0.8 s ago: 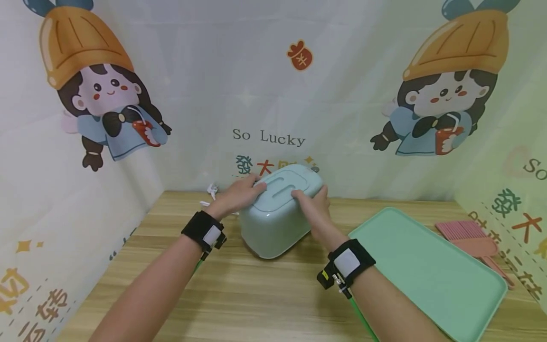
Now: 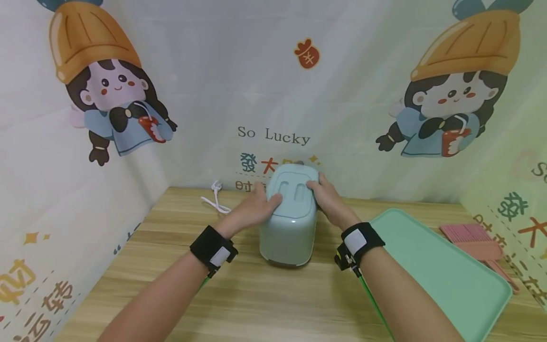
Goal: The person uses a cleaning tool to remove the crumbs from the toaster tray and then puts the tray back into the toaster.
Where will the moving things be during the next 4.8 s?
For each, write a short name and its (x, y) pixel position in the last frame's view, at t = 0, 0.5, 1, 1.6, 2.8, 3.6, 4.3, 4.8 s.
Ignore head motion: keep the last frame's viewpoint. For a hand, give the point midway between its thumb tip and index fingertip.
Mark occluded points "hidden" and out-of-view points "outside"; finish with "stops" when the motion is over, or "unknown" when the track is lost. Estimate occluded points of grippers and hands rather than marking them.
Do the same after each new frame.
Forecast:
metal crumb tray: hidden hidden hidden (289, 265) (288, 267) (287, 275) (288, 278) (287, 284)
left hand: (265, 189) (267, 189) (286, 186) (297, 197) stops
right hand: (305, 175) (306, 172) (318, 231) (295, 253) (291, 251) (288, 268) (287, 271) (287, 280)

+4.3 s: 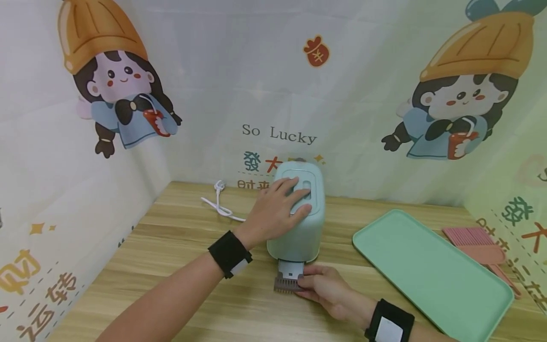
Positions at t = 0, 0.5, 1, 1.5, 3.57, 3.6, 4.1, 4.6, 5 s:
metal crumb tray: (290, 276) (289, 281) (288, 287) (289, 293) (335, 292) (337, 290) (346, 246) (343, 233) (341, 235)
right hand: (289, 269) (289, 278) (289, 287) (290, 298) (333, 303) (334, 300) (340, 257) (332, 245) (329, 249)

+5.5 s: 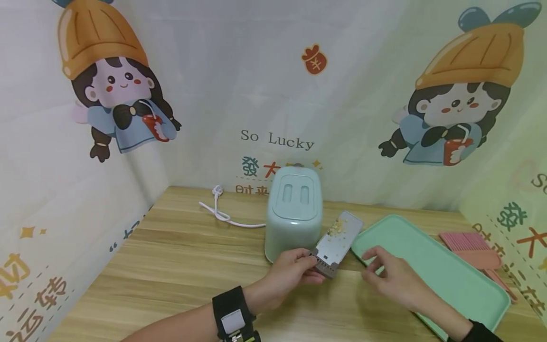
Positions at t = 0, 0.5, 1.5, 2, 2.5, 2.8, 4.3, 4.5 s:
green plastic tray: (431, 275) (432, 275) (401, 259) (391, 257) (387, 257) (389, 258) (412, 274) (412, 274)
pink brush: (478, 256) (478, 256) (478, 256) (478, 256) (478, 256) (478, 256) (472, 245) (459, 242)
right hand: (349, 261) (404, 302) (352, 268) (334, 253) (328, 246) (329, 246) (473, 258) unknown

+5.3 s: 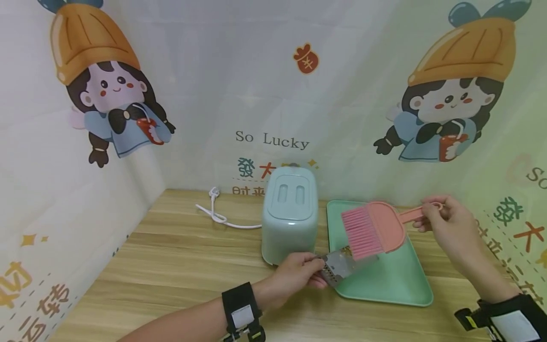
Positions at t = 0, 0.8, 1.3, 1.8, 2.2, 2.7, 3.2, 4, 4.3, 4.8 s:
metal crumb tray: (345, 263) (336, 277) (342, 270) (334, 273) (347, 269) (360, 275) (347, 268) (338, 269) (353, 270) (338, 269)
pink brush: (383, 227) (361, 250) (374, 245) (366, 247) (385, 246) (361, 244) (383, 242) (369, 244) (361, 232) (370, 245)
right hand: (406, 200) (373, 214) (385, 211) (376, 212) (396, 213) (374, 211) (393, 210) (382, 212) (378, 208) (383, 215)

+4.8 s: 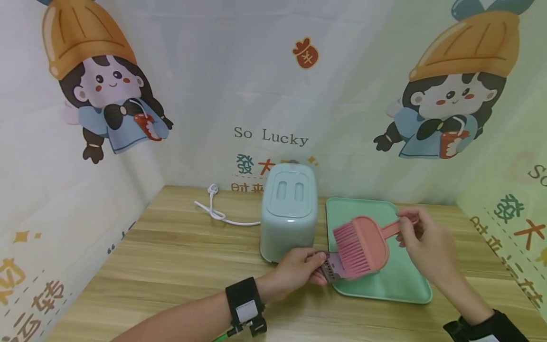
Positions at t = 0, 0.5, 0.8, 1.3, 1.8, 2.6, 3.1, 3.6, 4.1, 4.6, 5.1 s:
metal crumb tray: (337, 267) (335, 270) (343, 265) (360, 271) (343, 265) (347, 259) stops
pink brush: (370, 243) (361, 242) (380, 243) (360, 239) (380, 244) (385, 230) (400, 226) (396, 226) (397, 221) (406, 237) (393, 242)
right hand: (383, 213) (376, 208) (392, 211) (378, 207) (392, 213) (406, 208) (420, 208) (416, 208) (421, 206) (429, 217) (412, 217)

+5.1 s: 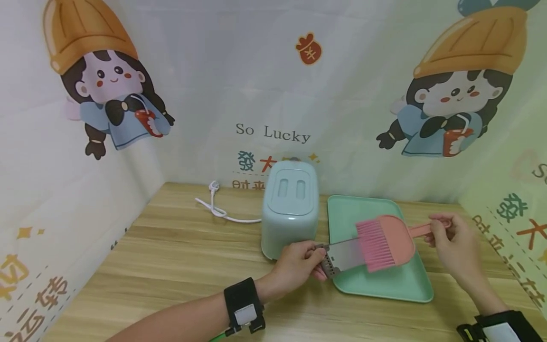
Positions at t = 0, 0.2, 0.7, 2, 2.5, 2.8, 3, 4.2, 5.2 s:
pink brush: (395, 240) (404, 240) (395, 224) (400, 231) (399, 228) (404, 233) (408, 233) (393, 218) (406, 226)
right hand: (415, 215) (424, 216) (418, 206) (423, 210) (420, 206) (425, 210) (429, 210) (413, 202) (428, 208)

